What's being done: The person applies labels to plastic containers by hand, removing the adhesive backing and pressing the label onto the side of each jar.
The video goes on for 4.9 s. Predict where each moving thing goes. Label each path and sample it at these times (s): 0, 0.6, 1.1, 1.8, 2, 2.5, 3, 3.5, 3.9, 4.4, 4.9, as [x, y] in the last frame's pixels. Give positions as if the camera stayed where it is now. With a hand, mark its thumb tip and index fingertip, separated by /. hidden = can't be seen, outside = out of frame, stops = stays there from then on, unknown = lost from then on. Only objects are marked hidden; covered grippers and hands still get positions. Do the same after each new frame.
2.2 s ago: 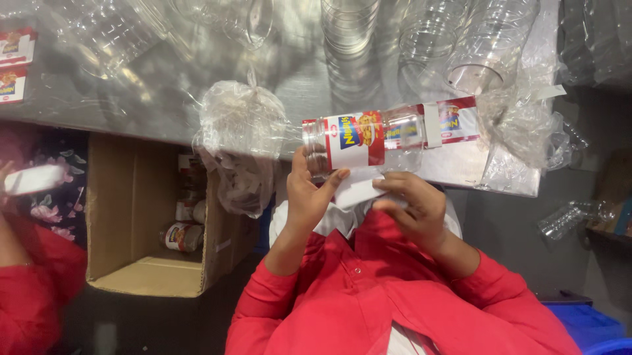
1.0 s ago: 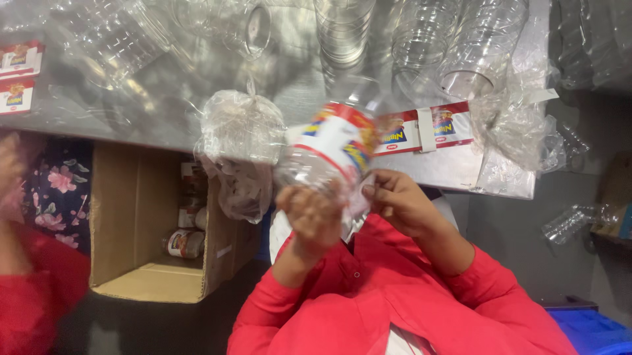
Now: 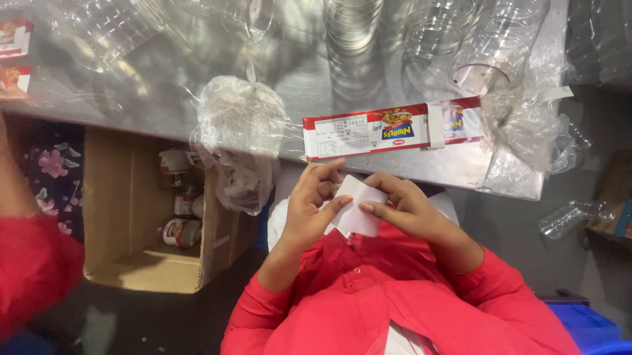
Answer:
clear plastic jar: [354, 30] [354, 30] [354, 30] [354, 30] [354, 30] [354, 30] [354, 30] [354, 30] [356, 3] [377, 78] [396, 243]
red and white Nibbles label: [355, 207] [384, 178] [445, 165] [364, 201] [357, 196] [362, 204] [399, 186] [384, 196] [483, 203] [590, 211] [386, 249]
left hand: [350, 198]/[344, 164] [289, 182]/[299, 188] [328, 187]/[329, 180] [359, 195]/[361, 179] [322, 176]/[326, 175] [353, 189]/[355, 183] [235, 166]/[241, 165] [367, 194]/[375, 159] [347, 62]/[315, 9] [331, 122]/[281, 38] [346, 210]/[370, 186]
right hand: [365, 206]/[359, 188] [404, 181]/[398, 173] [558, 171]/[541, 157] [372, 200]/[368, 184] [385, 205]/[376, 190] [372, 198]/[368, 192] [421, 182]/[414, 172] [392, 188]/[374, 171] [492, 213]/[493, 210] [605, 188]/[580, 186] [403, 228]/[394, 213]

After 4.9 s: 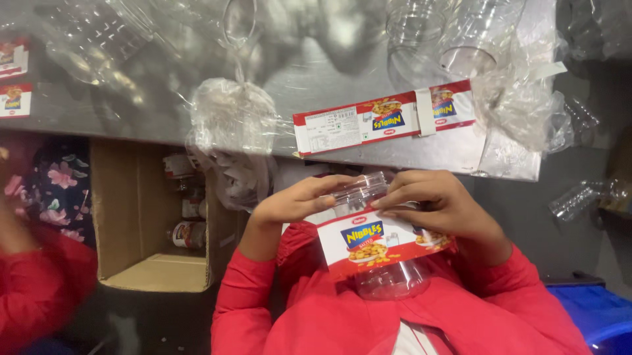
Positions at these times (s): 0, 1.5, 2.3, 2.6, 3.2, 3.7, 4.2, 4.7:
clear plastic jar: [377, 237] [355, 121] [371, 160] [363, 140] [155, 213] [163, 222] stops
red and white Nibbles label: [375, 242] [345, 123] [364, 156] [365, 137] hidden hidden hidden hidden
red and white Nibbles label: hidden hidden hidden hidden [388, 166] [365, 185] [363, 215] [365, 198]
left hand: [334, 205]/[359, 179] [342, 160]/[318, 141] [326, 147]/[335, 138] [364, 195]/[354, 176] [196, 189]/[158, 177] [331, 196]/[332, 176] [348, 198]/[357, 183] [278, 210]/[282, 215]
right hand: [391, 220]/[380, 206] [372, 184]/[390, 162] [378, 165]/[389, 163] [395, 161]/[399, 123] [419, 177]/[432, 157] [357, 218]/[367, 175] [356, 211]/[362, 196] [380, 199]/[381, 189]

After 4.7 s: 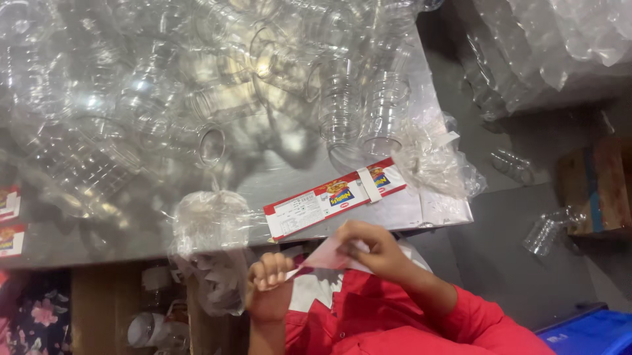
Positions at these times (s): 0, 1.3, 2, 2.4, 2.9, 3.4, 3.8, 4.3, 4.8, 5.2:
red and white Nibbles label: [331, 254] [436, 218] [360, 267] [357, 275] [347, 259] [338, 252] [356, 237] [334, 253] [370, 247] [310, 245]
left hand: [257, 285]/[262, 289] [339, 255]/[338, 248] [336, 261]/[335, 255] [332, 251]/[331, 237] [322, 256]/[314, 244] [313, 253]/[305, 240] [257, 241]/[260, 239] [289, 245]/[295, 242] [215, 268]/[214, 259] [310, 249]/[300, 223]
right hand: [344, 252]/[341, 243] [494, 200]/[521, 194] [363, 261]/[359, 247] [341, 258]/[337, 247] [346, 247]/[339, 240] [345, 242]/[337, 234] [362, 228]/[352, 223] [341, 245]/[335, 242] [377, 233]/[369, 228] [337, 256]/[317, 226]

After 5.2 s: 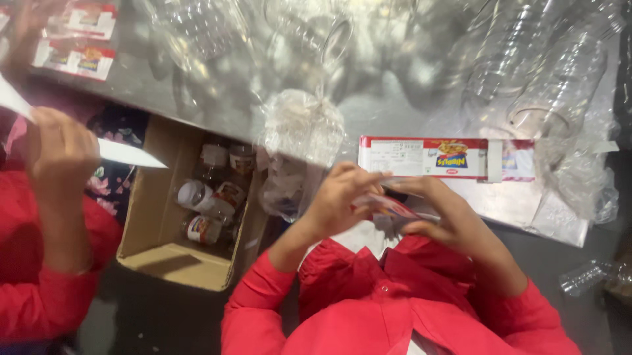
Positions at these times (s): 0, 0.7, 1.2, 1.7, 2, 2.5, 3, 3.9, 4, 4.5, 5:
clear plastic jar: hidden [306, 92] [395, 263] [403, 262] [402, 259] [389, 173] [399, 168] [405, 179] [400, 178] hidden hidden
red and white Nibbles label: [387, 205] [572, 246] [388, 272] [399, 257] [397, 244] [371, 166] [394, 168] [405, 180] [396, 177] hidden hidden
left hand: [382, 208]/[387, 179] [314, 134]/[269, 71] [363, 227]/[370, 215] [360, 261]/[367, 228] [359, 249]/[366, 218] [362, 199]/[345, 170] [385, 197]/[363, 189] [383, 188]/[368, 197] [376, 189]/[359, 194] [246, 176]/[215, 159] [343, 200]/[369, 156]
right hand: [410, 229]/[406, 190] [625, 227]/[598, 227] [404, 261]/[392, 248] [411, 246]/[402, 232] [428, 240]/[411, 221] [395, 226]/[400, 206] [397, 237]/[409, 215] [426, 188]/[445, 164] [425, 189]/[442, 160] [406, 189]/[418, 162] [399, 190]/[404, 173]

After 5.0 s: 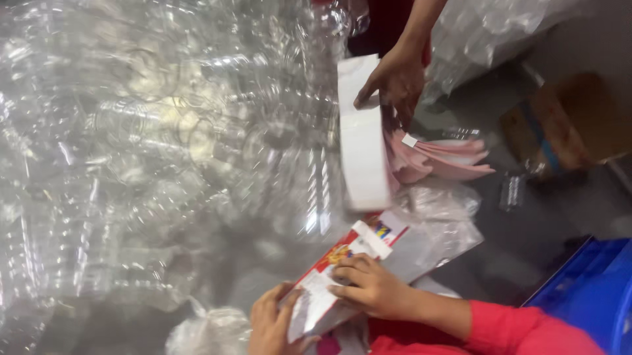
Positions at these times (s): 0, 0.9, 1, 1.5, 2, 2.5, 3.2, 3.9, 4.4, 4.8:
red and white Nibbles label: hidden hidden hidden hidden hidden hidden hidden [323, 267] [342, 338] [380, 350]
left hand: [315, 338]/[299, 288] [315, 341]/[300, 297] [313, 340]/[300, 299] [305, 328]/[293, 294] [285, 302]/[285, 285] [275, 296]/[284, 284] [278, 298]/[282, 276] [302, 314]/[290, 279] outside/[299, 321] [348, 333]/[355, 313]
right hand: [342, 300]/[332, 287] [351, 308]/[353, 299] [350, 308]/[355, 299] [347, 308]/[353, 299] [344, 307]/[349, 298] [344, 311]/[346, 301] [339, 301]/[335, 287] [339, 264]/[340, 258] [362, 338]/[359, 325] [368, 338]/[367, 322]

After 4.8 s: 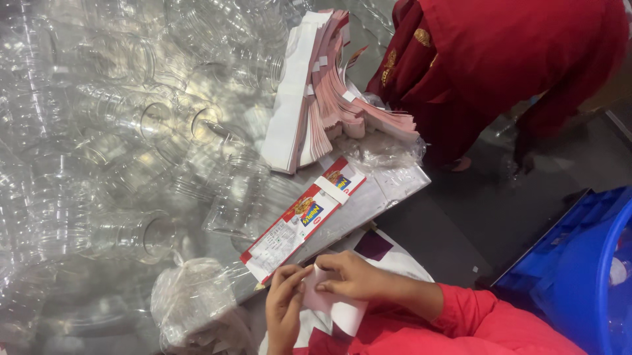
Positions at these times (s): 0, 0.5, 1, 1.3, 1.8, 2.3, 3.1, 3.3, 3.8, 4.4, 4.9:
clear plastic jar: [235, 197] [235, 197] [235, 197] [235, 197] [235, 197] [235, 197] [235, 197] [235, 197] [328, 306] [314, 327] [302, 343]
red and white Nibbles label: [331, 301] [332, 282] [344, 238] [338, 281] [324, 291] [349, 304] [330, 264] [360, 240] [398, 228] [329, 324] [328, 329]
left hand: [304, 288]/[310, 270] [256, 288]/[262, 286] [281, 286]/[283, 278] [310, 293]/[303, 283] [293, 288]/[293, 275] [280, 302]/[277, 284] [306, 264]/[300, 236] [270, 208]/[249, 169] [321, 305]/[298, 265] [299, 322]/[303, 282] outside/[303, 300]
right hand: [319, 290]/[320, 276] [336, 267]/[323, 265] [396, 199]/[404, 178] [346, 253]/[344, 228] [323, 287]/[316, 283] [343, 291]/[342, 287] [354, 279]/[346, 255] [378, 248]/[367, 239] [407, 211]/[403, 202] [338, 327]/[324, 314] [344, 321]/[325, 311]

